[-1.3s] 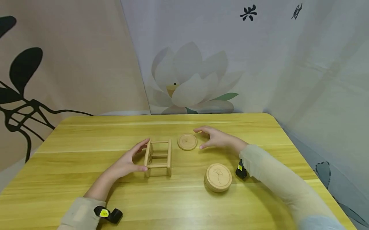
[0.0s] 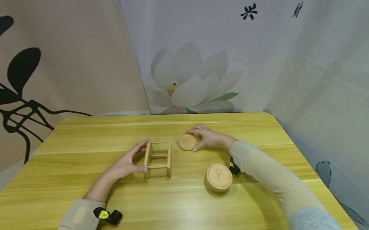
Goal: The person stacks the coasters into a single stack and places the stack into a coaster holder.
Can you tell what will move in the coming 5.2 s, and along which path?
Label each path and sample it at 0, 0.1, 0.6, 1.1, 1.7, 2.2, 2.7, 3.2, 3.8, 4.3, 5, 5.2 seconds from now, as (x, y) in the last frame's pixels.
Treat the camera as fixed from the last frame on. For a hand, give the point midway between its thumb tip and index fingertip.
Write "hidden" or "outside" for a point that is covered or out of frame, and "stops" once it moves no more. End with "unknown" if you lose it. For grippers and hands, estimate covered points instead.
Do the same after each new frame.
round wooden coaster: (187, 142) (187, 141) (190, 142) (194, 139) (200, 136) (206, 139) (213, 145) (218, 156) (222, 166) (222, 174) stops
right hand: (186, 141) (186, 141) (188, 142) (193, 139) (199, 136) (205, 140) (213, 146) (217, 157) (221, 167) (221, 174) (219, 177) (219, 176)

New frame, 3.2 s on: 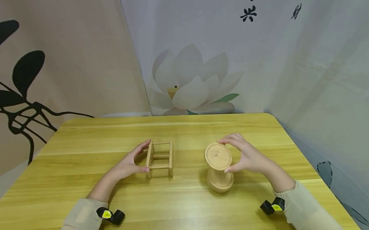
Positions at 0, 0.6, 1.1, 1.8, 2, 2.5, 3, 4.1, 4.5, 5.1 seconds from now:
round wooden coaster: (219, 156) (223, 166) (223, 173) stops
right hand: (218, 157) (222, 167) (222, 173) (221, 176) (220, 176) (220, 176) (221, 175) (227, 170) stops

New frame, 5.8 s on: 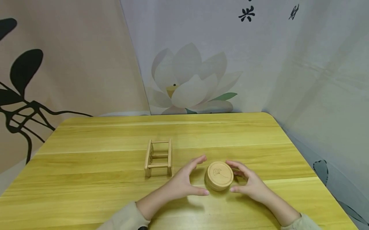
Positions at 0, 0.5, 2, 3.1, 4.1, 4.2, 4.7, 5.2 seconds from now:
left hand: (204, 173) (210, 175) stops

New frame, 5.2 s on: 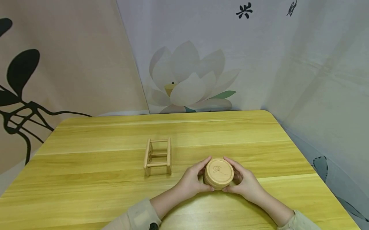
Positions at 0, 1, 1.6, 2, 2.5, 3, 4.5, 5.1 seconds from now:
right hand: (220, 173) (221, 173) (222, 171) (222, 172) (222, 172) (222, 171) (224, 168) (225, 166)

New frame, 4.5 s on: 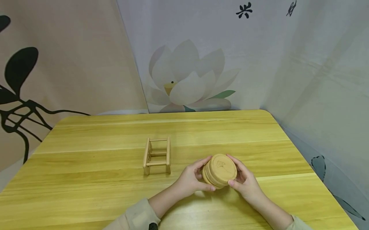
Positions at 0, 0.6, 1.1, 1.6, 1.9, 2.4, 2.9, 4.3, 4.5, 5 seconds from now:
round wooden coaster: (223, 167) (225, 166) (227, 165) (227, 165) (228, 166) (230, 167) stops
left hand: (210, 171) (212, 170) (213, 169) (212, 168) (213, 168) (216, 168) (217, 168) (220, 172) stops

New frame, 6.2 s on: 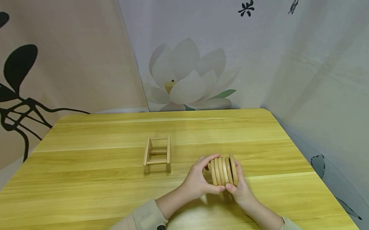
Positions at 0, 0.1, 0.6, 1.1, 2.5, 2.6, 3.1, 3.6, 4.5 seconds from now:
round wooden coaster: (234, 169) (234, 169) (234, 169) (233, 169) (232, 177) stops
stack of round wooden coasters: (224, 171) (224, 171) (224, 171) (223, 170) (222, 177) stops
right hand: (222, 167) (222, 167) (222, 168) (221, 168) (219, 174) (219, 174) (218, 176) stops

